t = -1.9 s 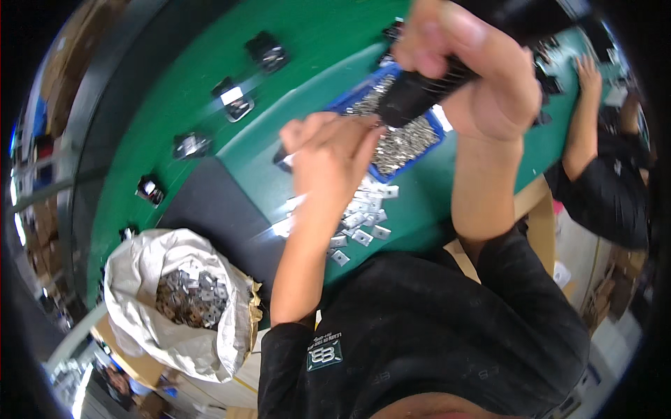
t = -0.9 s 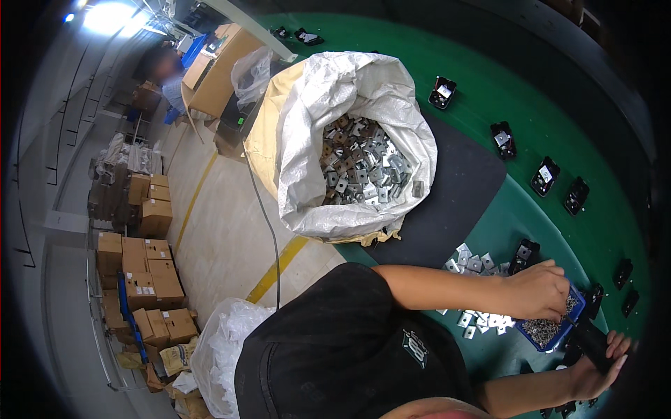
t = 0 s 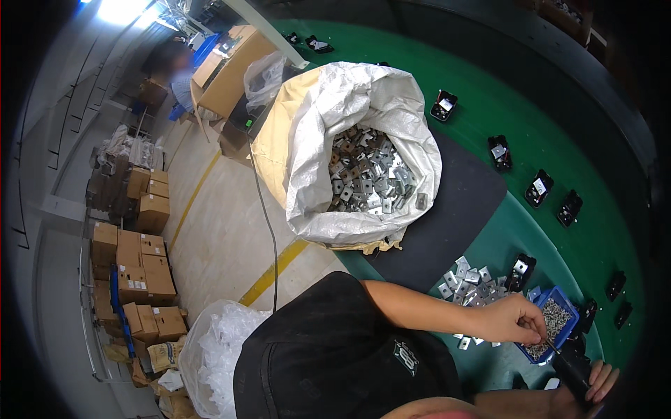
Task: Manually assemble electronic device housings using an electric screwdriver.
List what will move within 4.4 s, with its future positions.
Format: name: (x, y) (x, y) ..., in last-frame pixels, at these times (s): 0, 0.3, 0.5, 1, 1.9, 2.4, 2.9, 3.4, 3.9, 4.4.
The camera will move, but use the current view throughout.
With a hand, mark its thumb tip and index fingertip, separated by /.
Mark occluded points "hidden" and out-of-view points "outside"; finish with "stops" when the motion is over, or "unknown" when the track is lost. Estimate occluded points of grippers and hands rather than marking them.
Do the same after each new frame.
black electric screwdriver: (580, 369) (576, 374) (577, 374) (579, 377) (582, 371) (585, 364) (588, 362) (584, 369) (581, 363) (585, 350)
square metal plate: hidden hidden hidden hidden hidden hidden hidden (485, 278) (512, 262) (501, 258)
left hand: (535, 341)/(539, 340) (535, 342)/(541, 337) (534, 343)/(539, 339) (527, 346)/(533, 344) (526, 335)/(527, 335) (497, 314)/(511, 303) (471, 300)/(478, 287) (469, 300)/(477, 292) (505, 265)/(508, 255) (495, 260)/(497, 250)

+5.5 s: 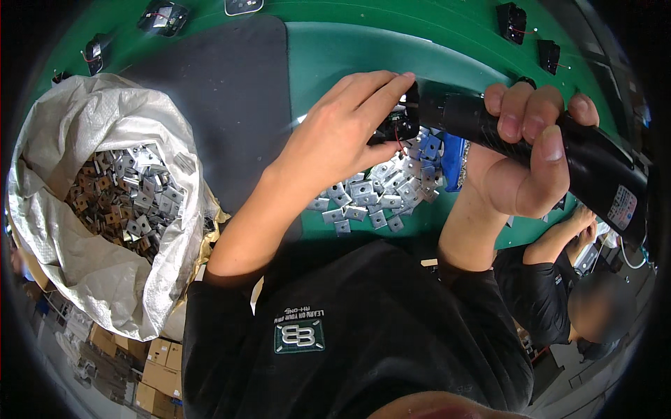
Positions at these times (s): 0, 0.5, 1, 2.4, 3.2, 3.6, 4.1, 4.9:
black electric screwdriver: (535, 147) (525, 145) (581, 167) (573, 156) (589, 181) (597, 176) (597, 194) (600, 230)
black device housing: (396, 115) (407, 125) (442, 43) (441, 15) stops
black device housing: outside outside outside outside outside outside (347, 16) (376, 102)
square metal plate: hidden hidden hidden hidden outside outside (331, 8) (378, 95)
left hand: (393, 143)/(414, 77) (414, 146)/(422, 79) (429, 67)/(442, 17) (321, 134)/(314, 129) outside outside (319, 11)/outside (478, 155)/(485, 148)
right hand: (548, 148)/(584, 95) (522, 145)/(545, 122) (598, 161)/(603, 140) (589, 150)/(590, 113) (586, 182)/(596, 132) (588, 176)/(594, 122) (592, 193)/(605, 146) (607, 257)/(634, 213)

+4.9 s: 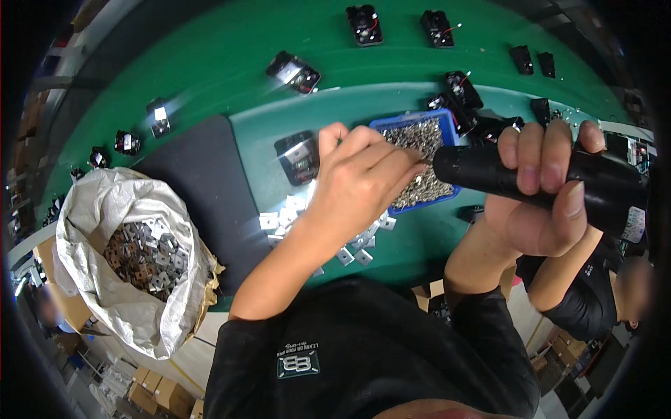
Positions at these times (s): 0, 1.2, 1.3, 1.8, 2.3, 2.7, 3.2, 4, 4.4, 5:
black electric screwdriver: (545, 180) (531, 217) (528, 218) (514, 216) (429, 185) (369, 146) (349, 150) (530, 113) (498, 103) (506, 135)
black device housing: (299, 157) (299, 157) (299, 157) (299, 157) (299, 157) (306, 155) (306, 153) (194, 103) (170, 113) (170, 113)
square metal plate: (297, 153) (297, 153) (297, 153) (297, 153) (297, 153) (304, 148) (304, 146) (192, 102) (170, 112) (170, 112)
small silver screw: hidden (407, 193) (404, 194) (395, 197) (310, 174) (268, 155) hidden hidden hidden hidden
left hand: (411, 169)/(410, 160) (395, 200)/(404, 182) (395, 201)/(401, 184) (386, 200)/(402, 187) (310, 185)/(296, 123) (321, 178)/(308, 121) (320, 175)/(309, 119) (208, 109)/(175, 85) (290, 156)/(286, 132) (316, 198)/(293, 189)
right hand: (570, 208)/(590, 128) (593, 304)/(616, 245) (596, 305)/(621, 239) (565, 315)/(602, 241) (476, 254)/(524, 167) (358, 147)/(405, 59) (321, 154)/(366, 106) (535, 96)/(540, 49) (519, 116)/(521, 59) (533, 94)/(531, 40)

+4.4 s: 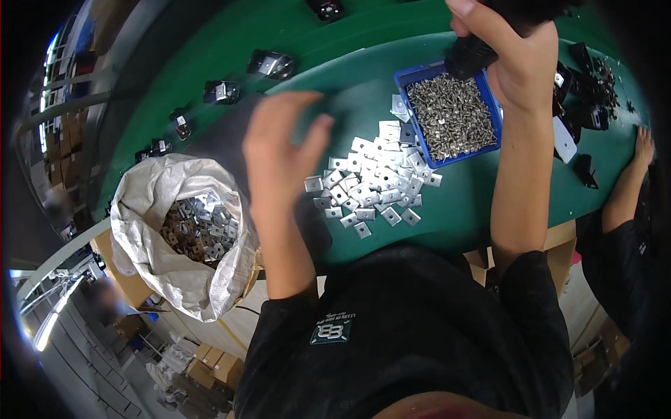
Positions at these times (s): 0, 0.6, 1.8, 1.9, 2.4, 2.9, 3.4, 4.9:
black electric screwdriver: (501, 26) (520, 59) (563, 35) (562, 32) (539, 51) (533, 61) (544, 95) (458, 87)
black device housing: (326, 7) (326, 7) (326, 7) (326, 7) (333, 73) (353, 123) hidden (352, 120)
square metal plate: hidden hidden (309, 13) (310, 11) (344, 61) (361, 114) hidden (349, 115)
left hand: (323, 121)/(314, 98) (357, 160)/(334, 153) (306, 11)/(295, 7) (305, 12)/(293, 7) (337, 65)/(328, 56) (358, 114)/(350, 91) (422, 143)/(414, 105) (370, 155)/(339, 92)
right hand: (527, 35)/outside outside (531, 55)/outside (528, 52)/outside (561, 43)/outside (568, 62)/outside unknown

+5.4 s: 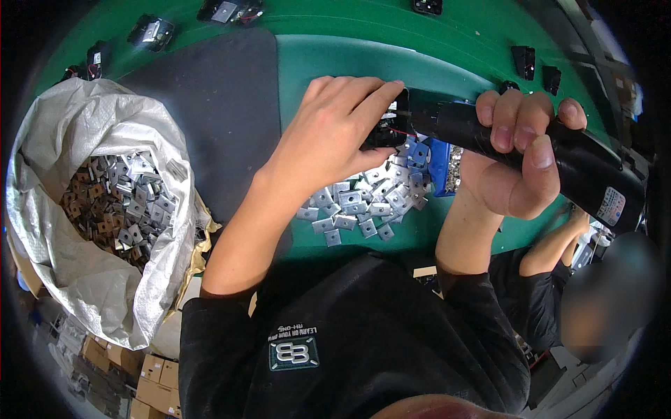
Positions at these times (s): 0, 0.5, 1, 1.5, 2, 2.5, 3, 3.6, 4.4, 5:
black electric screwdriver: (527, 147) (520, 154) (562, 182) (579, 158) (581, 162) (592, 174) (594, 172) (589, 187) (576, 214) (573, 216)
black device housing: (388, 119) (385, 118) (375, 62) (249, 1) stops
black device housing: (427, 4) (427, 4) (427, 4) (427, 4) (427, 4) (427, 4) outside (372, 105) (389, 95) (389, 95)
square metal plate: (390, 110) (387, 109) (375, 55) outside stops
square metal plate: hidden hidden (428, 123) (428, 123) (421, 110) outside outside (384, 98) (399, 103) (399, 103)
left hand: (381, 150)/(400, 85) (382, 147)/(399, 85) (375, 92)/(390, 34) (396, 83)/(386, 56) (408, 116)/(403, 101) outside outside (378, 86)/(373, 61) (455, 178)/(463, 159) (455, 171)/(456, 156)
right hand: (535, 150)/(569, 97) (495, 154)/(545, 127) (584, 208)/(620, 166) (567, 146)/(582, 101) (581, 161)/(595, 110) (582, 166)/(594, 119) (582, 165)/(591, 117) (599, 204)/(618, 149) (612, 274)/(632, 220) (597, 286)/(626, 236)

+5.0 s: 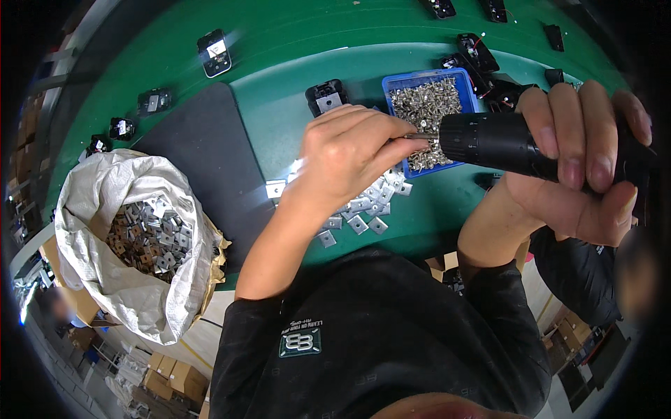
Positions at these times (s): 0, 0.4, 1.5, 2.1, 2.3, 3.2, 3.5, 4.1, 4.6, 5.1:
black electric screwdriver: (545, 147) (525, 150) (411, 96) (556, 96) (536, 70) (524, 52) (571, 89) (568, 83) (574, 114) (586, 139)
black device housing: (327, 100) (327, 100) (323, 111) (286, 53) (270, 30) stops
black device housing: (440, 6) (440, 6) (440, 6) (440, 6) (440, 6) (440, 6) (440, 6) outside (343, 99) hidden
square metal plate: (329, 103) (326, 103) (317, 103) (280, 49) (268, 23) stops
square metal plate: hidden hidden hidden hidden hidden (352, 45) outside outside (337, 94) hidden
small silver screw: (407, 136) (382, 138) hidden hidden hidden hidden hidden hidden hidden hidden
left hand: (414, 147)/(406, 131) (399, 160)/(394, 113) (349, 134)/(342, 76) (302, 67)/(281, 20) (290, 63)/(266, 9) (355, 55)/(343, 49) outside outside (330, 93)/(333, 70) (414, 126)/(419, 102)
right hand: (614, 239)/(635, 146) (572, 265)/(618, 205) (381, 114)/(435, 69) (558, 92)/(551, 19) (472, 62)/(485, 12) (449, 44)/(471, 13) (509, 64)/(534, 27) (508, 62)/(528, 24) (592, 122)/(587, 47) (616, 171)/(621, 81)

